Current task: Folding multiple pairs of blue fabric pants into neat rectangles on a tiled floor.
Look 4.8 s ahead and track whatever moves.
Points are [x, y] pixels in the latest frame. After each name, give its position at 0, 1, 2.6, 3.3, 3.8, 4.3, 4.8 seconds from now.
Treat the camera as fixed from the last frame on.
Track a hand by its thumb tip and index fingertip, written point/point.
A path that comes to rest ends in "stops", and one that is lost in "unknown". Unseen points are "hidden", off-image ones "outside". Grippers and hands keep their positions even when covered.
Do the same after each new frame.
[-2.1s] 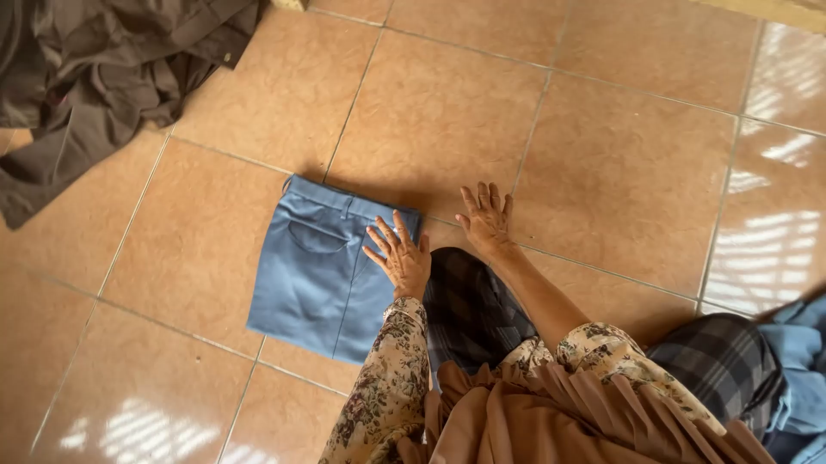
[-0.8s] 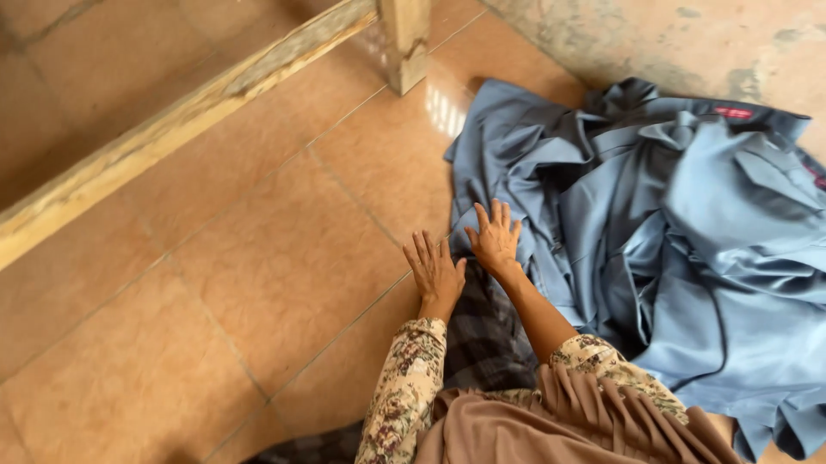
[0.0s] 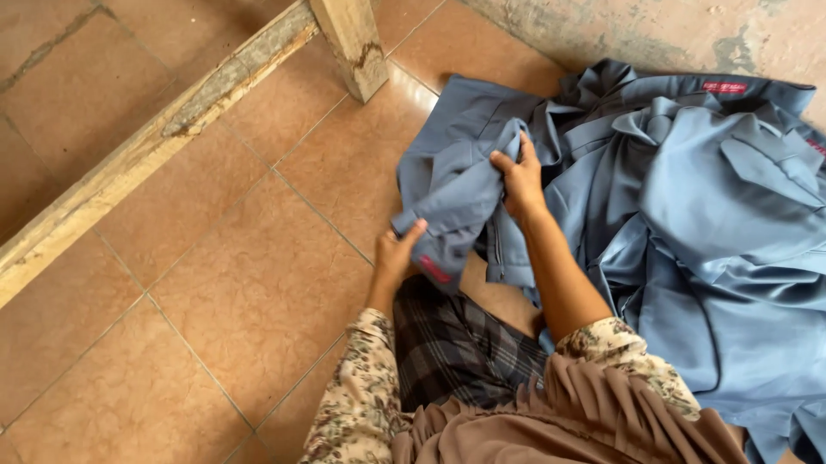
blue fabric pants: [471, 193] [431, 203] [278, 281] [297, 306] [251, 357] [251, 363] [255, 363]
left hand: [432, 221]/[421, 231] [347, 211]/[336, 216] [113, 455]/[98, 444] [280, 367]/[251, 364] outside [296, 382]/[267, 372] [281, 382]/[269, 377]
right hand: [494, 152]/[518, 129] [432, 231]/[423, 234] [338, 306]/[338, 307] [370, 312]/[357, 312] [342, 333]/[346, 323] [359, 290]/[360, 279] [391, 266]/[380, 251]

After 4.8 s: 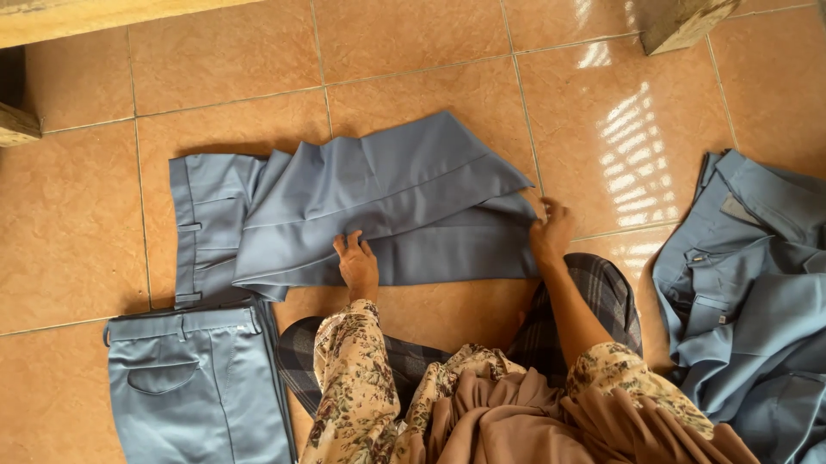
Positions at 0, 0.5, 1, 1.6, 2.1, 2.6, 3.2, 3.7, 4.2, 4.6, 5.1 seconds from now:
blue fabric pants: [355, 213] [363, 206] [364, 216] [358, 225] [344, 223] [366, 209] [397, 230] [360, 227] stops
left hand: [366, 245]/[360, 233] [335, 227]/[338, 219] [359, 267]/[362, 261] [352, 282]/[356, 278] [347, 285]/[349, 278] [394, 269]/[382, 243] [491, 299]/[506, 284] [482, 307]/[482, 308] [371, 258]/[363, 254] [362, 273]/[355, 264] [353, 256]/[355, 270]
right hand: [535, 224]/[537, 203] [479, 144]/[483, 154] [534, 232]/[546, 251] [535, 250]/[541, 242] [517, 231]/[547, 214] [559, 195]/[571, 185] [548, 183]/[566, 147] [424, 246]/[428, 221] [500, 251]/[504, 232] [499, 250]/[504, 228] [500, 249]/[511, 233]

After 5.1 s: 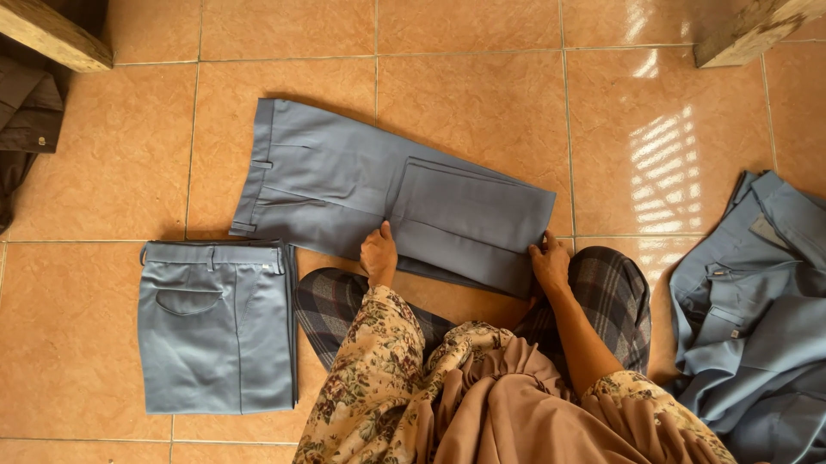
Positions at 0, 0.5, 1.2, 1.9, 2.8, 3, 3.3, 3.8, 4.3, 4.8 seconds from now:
blue fabric pants: [394, 197] [399, 197] [464, 201] [469, 209] [386, 238] [398, 210] [444, 213] [446, 215] [450, 246] [263, 246]
left hand: [387, 225]/[385, 239] [406, 243]/[402, 216] [520, 288]/[507, 289] [404, 243]/[393, 231] [389, 253]/[377, 243] [440, 207]/[406, 194] [445, 267]/[444, 292] [446, 265]/[421, 271] [443, 279]/[421, 261] [240, 320]/[209, 305]
right hand: [532, 245]/[546, 232] [541, 242]/[549, 231] [448, 195]/[467, 163] [473, 261]/[481, 226] [464, 289]/[448, 261] [445, 276]/[447, 260] [466, 263]/[466, 267] [474, 264]/[468, 268] [525, 209]/[525, 215] [337, 138]/[356, 122]

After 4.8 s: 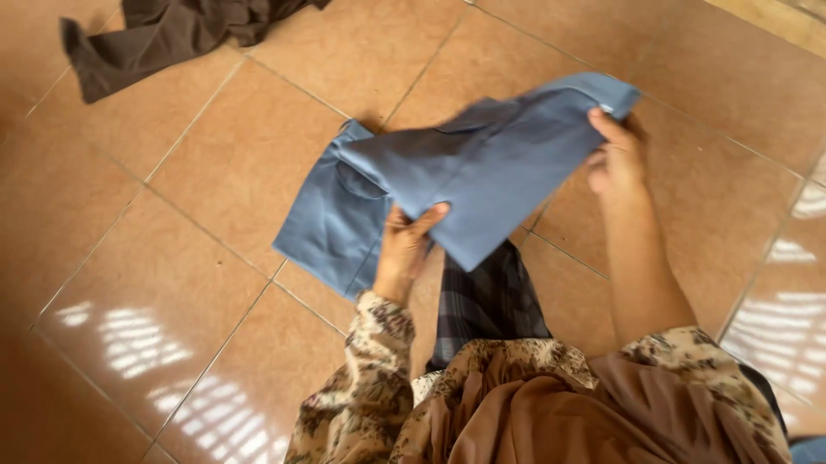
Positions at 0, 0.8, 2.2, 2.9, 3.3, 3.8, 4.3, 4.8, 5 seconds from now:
blue fabric pants: [488, 165] [368, 218] [411, 206] stops
left hand: [446, 211]/[426, 186] [356, 287]/[326, 284] [521, 191]/[504, 164] [653, 255]/[647, 223] [752, 343]/[754, 308] outside outside outside/[821, 405] outside
right hand: [593, 112]/[608, 108] [445, 212]/[459, 197] [550, 200]/[570, 171] [678, 266]/[715, 252] [764, 346]/[811, 349] outside outside outside outside

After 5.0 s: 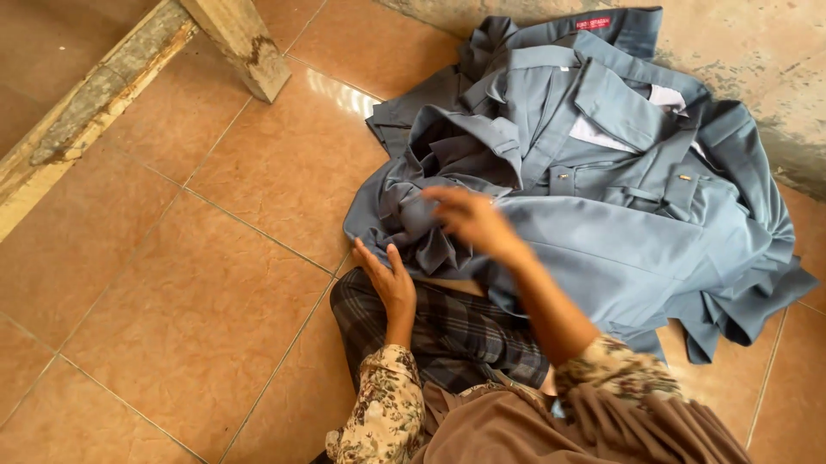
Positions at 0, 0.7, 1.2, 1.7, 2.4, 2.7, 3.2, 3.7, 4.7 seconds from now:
blue fabric pants: [478, 219] [440, 219] [235, 312] [340, 312] [318, 323] [309, 334] [291, 346] [283, 347] [209, 394]
left hand: [390, 242]/[360, 233] [398, 225]/[391, 201] [163, 353]/[116, 334] [245, 423]/[248, 425] [190, 422]/[197, 427] outside outside [212, 422]/[234, 429] [219, 423]/[246, 423]
right hand: [442, 210]/[426, 193] [455, 161]/[443, 142] [196, 229]/[160, 186] [304, 407]/[269, 385] [313, 381]/[273, 364] [316, 383]/[278, 373] [306, 383]/[284, 375] [306, 393]/[269, 382] [309, 341]/[274, 330]

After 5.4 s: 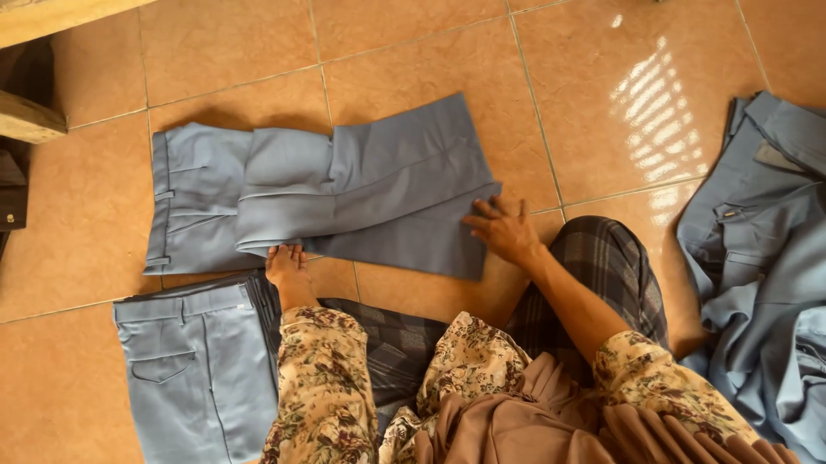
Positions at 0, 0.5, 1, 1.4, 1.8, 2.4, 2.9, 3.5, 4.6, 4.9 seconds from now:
blue fabric pants: [329, 200] [360, 180] [357, 180] [363, 167] [356, 193] [358, 196] [359, 192] [346, 197] stops
left hand: [278, 245]/[271, 244] [351, 227]/[353, 233] [328, 209]/[325, 221] [284, 194]/[279, 192] [322, 219]/[313, 232] [325, 224]/[323, 241] [319, 222]/[311, 242] [435, 185]/[430, 163] [397, 163]/[381, 140] [410, 212]/[395, 190]
right hand: [474, 233]/[466, 219] [526, 144]/[531, 139] [512, 131]/[521, 127] [542, 91]/[540, 76] [540, 202]/[548, 200] [538, 198]/[550, 202] [548, 188]/[559, 183] [470, 201]/[472, 174] stops

